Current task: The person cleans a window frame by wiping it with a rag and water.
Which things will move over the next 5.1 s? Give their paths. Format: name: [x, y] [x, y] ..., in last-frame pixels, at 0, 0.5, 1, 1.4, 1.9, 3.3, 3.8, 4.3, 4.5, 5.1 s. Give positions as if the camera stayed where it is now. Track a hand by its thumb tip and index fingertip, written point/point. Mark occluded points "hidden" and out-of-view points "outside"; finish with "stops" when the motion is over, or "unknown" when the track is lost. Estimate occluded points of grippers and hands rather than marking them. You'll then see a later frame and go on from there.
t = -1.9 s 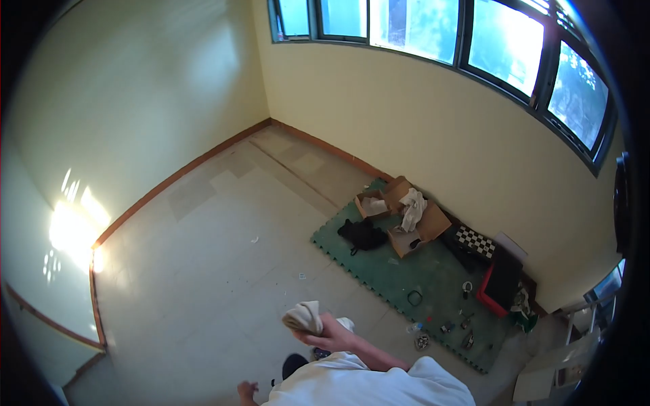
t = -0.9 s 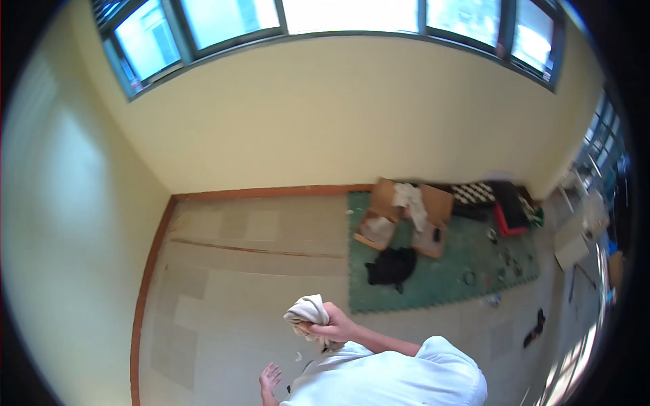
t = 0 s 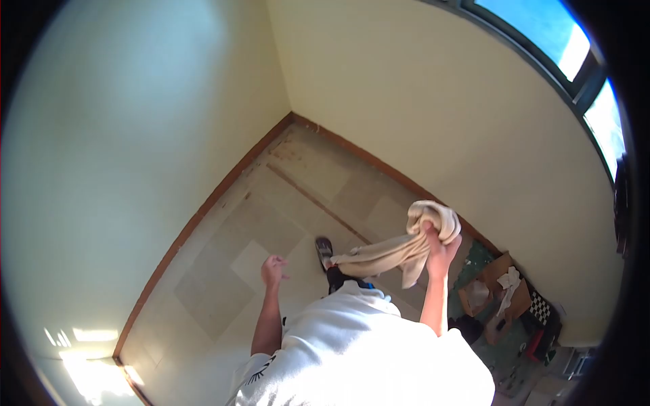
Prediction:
beige rag: [411, 244] [365, 110] [346, 90] [347, 79] [357, 29] [286, 45] stops
red bottle cap: hidden hidden outside outside hidden [314, 5] outside outside outside outside
left hand: [278, 266]/[282, 261] [242, 257]/[243, 258] [292, 27]/[295, 27] outside outside [309, 39]/[313, 45] [306, 45]/[309, 52] [313, 42]/[316, 48] [309, 47]/[312, 53] [306, 47]/[308, 52]
right hand: [427, 225]/[432, 215] [373, 108]/[384, 105] [361, 82]/[373, 82] [364, 70]/[374, 71] [355, 29]/[361, 29] [326, 22]/[329, 21] outside outside stops

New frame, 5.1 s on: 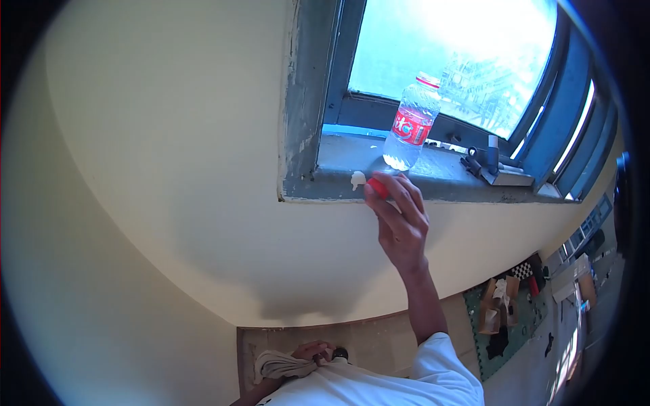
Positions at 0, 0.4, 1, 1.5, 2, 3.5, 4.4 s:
beige rag: [283, 365] [282, 369] [273, 372] [268, 371] stops
red bottle cap: [378, 188] [365, 183] [370, 205] [355, 200] [353, 199] [374, 190] [354, 195]
left hand: [324, 345]/[333, 349] [322, 350]/[331, 353] [315, 353]/[324, 355] [307, 351]/[316, 352] stops
right hand: [375, 202]/[366, 186] [369, 199]/[358, 185] [358, 208]/[371, 195] [342, 204]/[350, 198] [341, 204]/[348, 197] [368, 193]/[377, 183] [365, 195]/[372, 185]

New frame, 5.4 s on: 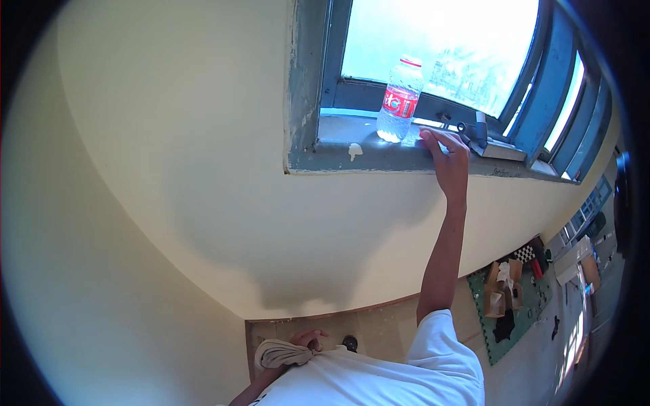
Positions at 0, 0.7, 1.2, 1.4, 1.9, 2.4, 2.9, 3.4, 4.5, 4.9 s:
beige rag: [281, 354] [262, 364] [253, 344] [255, 349] [253, 338] [257, 323] [279, 322] [274, 321] [266, 346] [264, 341]
clear plastic bottle with red label: [400, 100] [400, 145] [304, 317] [304, 321] [300, 327] [297, 326] [302, 328] [299, 331] [293, 345] [295, 341]
left hand: [317, 332]/[326, 336] [264, 346]/[283, 349] [254, 349]/[272, 360] [263, 354]/[269, 358] [259, 340]/[257, 328] [273, 329]/[268, 323] [291, 335]/[277, 325] [282, 327]/[275, 320] [276, 350]/[265, 340] [273, 346]/[272, 335]
right hand: [427, 136]/[427, 130] [399, 144]/[406, 116] [302, 329]/[301, 303] [301, 333]/[301, 308] [298, 340]/[297, 315] [295, 339]/[294, 313] [299, 339]/[296, 315] [293, 340]/[292, 315] [291, 354]/[285, 329] [293, 351]/[286, 326]

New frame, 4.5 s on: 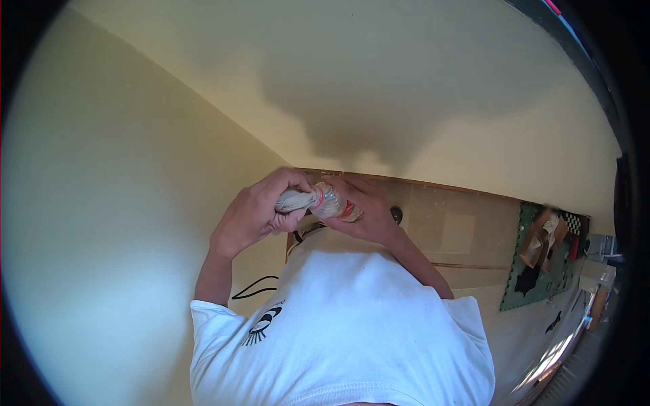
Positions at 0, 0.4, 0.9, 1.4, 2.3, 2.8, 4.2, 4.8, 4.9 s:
beige rag: [296, 201] [295, 193] [303, 189] [314, 182] [313, 209] [298, 204] [312, 180] [300, 173] [303, 176]
clear plastic bottle with red label: [335, 204] [339, 200] [342, 198] [349, 194] [356, 201] [327, 170] [370, 179] [521, 104] hidden
left hand: [309, 208]/[297, 191] [306, 203]/[308, 185] [292, 198]/[304, 178] [301, 191]/[310, 176] [322, 202]/[329, 187] [302, 177]/[308, 173] [306, 162]/[322, 150] [257, 149]/[291, 131] [258, 147]/[290, 130]
right hand: [329, 218]/[328, 180] [333, 213]/[331, 175] [339, 211]/[338, 172] [345, 211]/[344, 170] [364, 208]/[347, 182] [336, 181]/[319, 163] [359, 199]/[368, 154] [515, 124]/[562, 81] unknown

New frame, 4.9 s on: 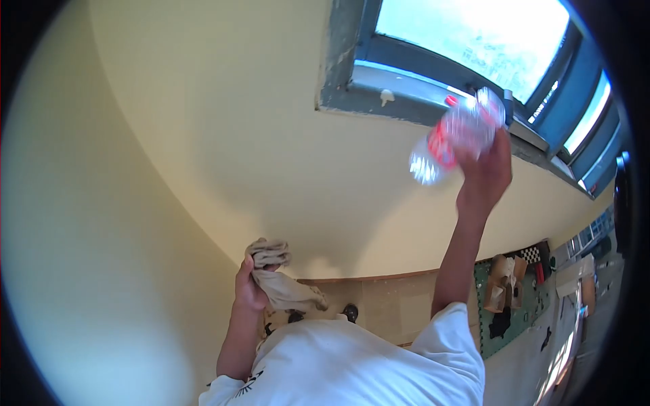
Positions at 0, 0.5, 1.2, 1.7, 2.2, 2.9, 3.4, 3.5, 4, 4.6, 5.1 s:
beige rag: [277, 275] [274, 259] [310, 239] [298, 235] [320, 244] [334, 264] [339, 268] [339, 264] [421, 275] [507, 314] [523, 311]
clear plastic bottle with red label: [455, 137] [424, 57] [422, 64] stops
left hand: [245, 253]/[266, 242] [245, 228]/[271, 226] [286, 229]/[291, 218] [274, 224]/[297, 217] [294, 235]/[316, 233] [320, 252]/[340, 256] [326, 256]/[344, 259] [327, 254]/[346, 256] [406, 271]/[412, 269] [493, 304]/[495, 311] [510, 301]/[510, 307]
right hand: [447, 146]/[481, 112] [422, 42]/[441, 34] [353, 204]/[340, 210] [304, 250]/[306, 244] [352, 191]/[343, 205] [344, 157]/[345, 205] [349, 150]/[350, 194] [343, 148]/[344, 179] [479, 188]/[468, 186] [571, 241]/[556, 262] [575, 245]/[566, 264]

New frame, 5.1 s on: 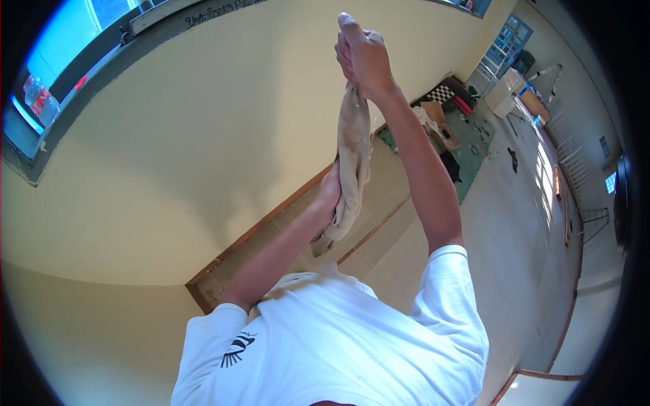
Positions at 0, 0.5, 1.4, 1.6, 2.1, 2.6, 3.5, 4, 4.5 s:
beige rag: [352, 162] [369, 142] [360, 141] [351, 129] [293, 146] [305, 136] [57, 151] [73, 170] [75, 171]
left hand: [343, 158]/[358, 164] [366, 147]/[378, 150] [353, 110]/[365, 111] [321, 82]/[338, 93] [222, 71]/[253, 77] [235, 187]/[261, 186] [126, 217]/[143, 210] [136, 227]/[153, 223] [136, 233]/[156, 229]
right hand: [343, 16]/[356, 51] [341, 6]/[350, 37] [392, 6]/[382, 41] [425, 23]/[387, 43] [357, 106]/[335, 113] [259, 143]/[246, 134] unknown

